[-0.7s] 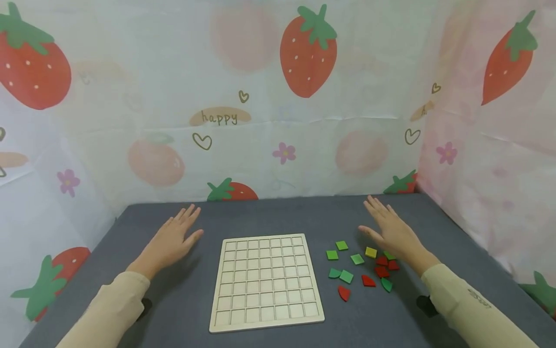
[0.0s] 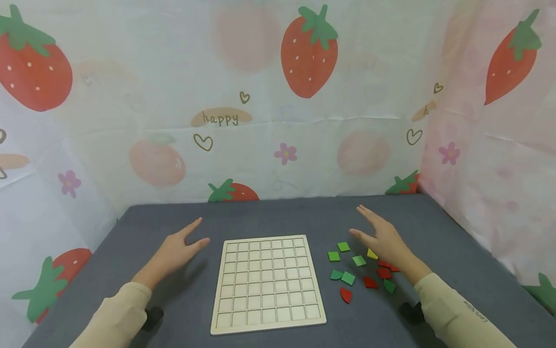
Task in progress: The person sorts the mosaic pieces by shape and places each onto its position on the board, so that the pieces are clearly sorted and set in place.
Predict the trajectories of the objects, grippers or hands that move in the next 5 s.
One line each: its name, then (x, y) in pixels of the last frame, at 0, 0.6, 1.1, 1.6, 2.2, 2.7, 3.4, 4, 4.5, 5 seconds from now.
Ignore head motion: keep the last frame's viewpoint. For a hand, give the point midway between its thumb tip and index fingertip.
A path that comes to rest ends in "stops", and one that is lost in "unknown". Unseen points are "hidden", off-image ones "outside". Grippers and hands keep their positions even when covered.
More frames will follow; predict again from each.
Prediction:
green square tile: (334, 256) (334, 256) (334, 256) (334, 256) (334, 256) (334, 256) (333, 257) (331, 259) (319, 257) (290, 256)
left hand: (208, 225) (214, 231) (217, 236) (220, 242) (222, 253) (223, 264) stops
right hand: (346, 216) (339, 223) (333, 227) (330, 231) (329, 239) (329, 247) (329, 252) (329, 253) (316, 250) (289, 246)

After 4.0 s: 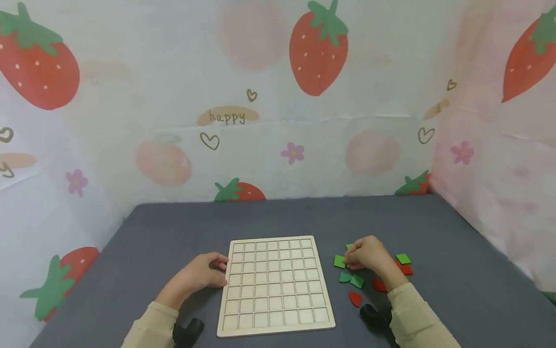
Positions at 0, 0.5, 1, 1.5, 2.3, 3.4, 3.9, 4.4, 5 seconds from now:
green square tile: (340, 261) (327, 259) (297, 257) (270, 257) (242, 264) (236, 267) stops
right hand: (337, 254) (323, 252) (296, 247) (270, 248) (243, 254) (238, 257) (277, 234) (316, 229) (337, 231)

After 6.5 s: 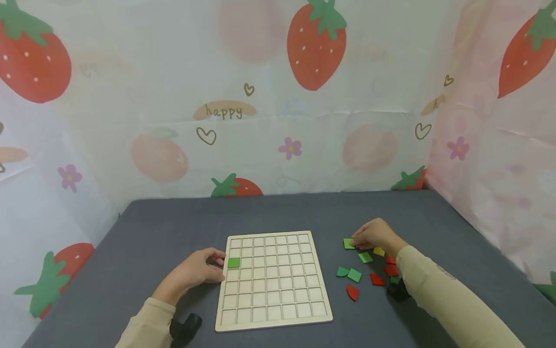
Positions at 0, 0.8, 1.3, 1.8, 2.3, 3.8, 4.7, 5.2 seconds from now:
green square tile: (349, 244) (317, 245) (295, 248) (277, 251) (264, 252) (248, 261) stops
right hand: (342, 237) (314, 237) (293, 240) (276, 242) (264, 244) (249, 251) (262, 241) (299, 229)

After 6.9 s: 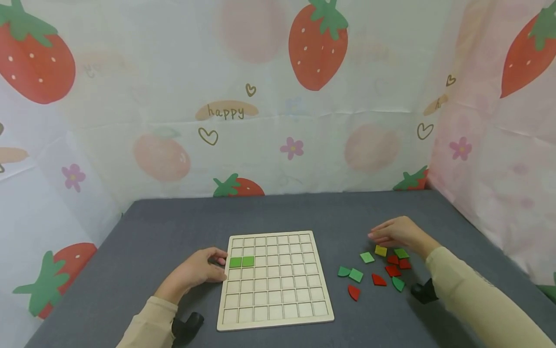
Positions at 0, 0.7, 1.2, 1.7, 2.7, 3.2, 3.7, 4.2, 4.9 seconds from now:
yellow square tile: (381, 250) (381, 250) (380, 252) (381, 252) (356, 244) (333, 244) (314, 246) (301, 248) (288, 249)
right hand: (360, 230) (368, 238) (369, 245) (370, 247) (348, 237) (327, 237) (310, 238) (299, 239) (286, 241)

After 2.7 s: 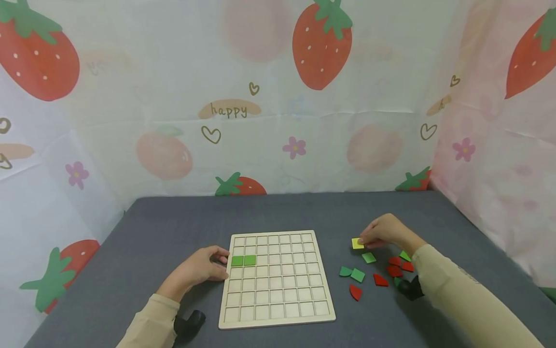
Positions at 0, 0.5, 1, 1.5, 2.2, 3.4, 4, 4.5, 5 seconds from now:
yellow square tile: (358, 244) (335, 244) (316, 246) (303, 248) (290, 249) (268, 253) (264, 257) stops
right hand: (350, 237) (329, 237) (312, 238) (300, 238) (288, 240) (268, 244) (264, 247) stops

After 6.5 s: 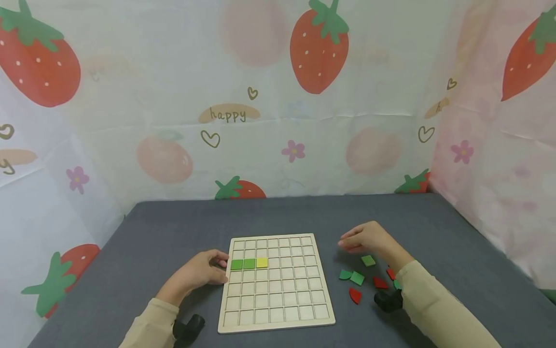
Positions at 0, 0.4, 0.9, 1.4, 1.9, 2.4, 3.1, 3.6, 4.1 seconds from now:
pale green square tile: (368, 260) (368, 260) (368, 260) (368, 262) (368, 263) (367, 262) (363, 261) (348, 256) (321, 254)
right hand: (331, 237) (347, 240) (356, 244) (359, 252) (359, 257) (359, 258) (356, 254) (341, 249) (317, 246)

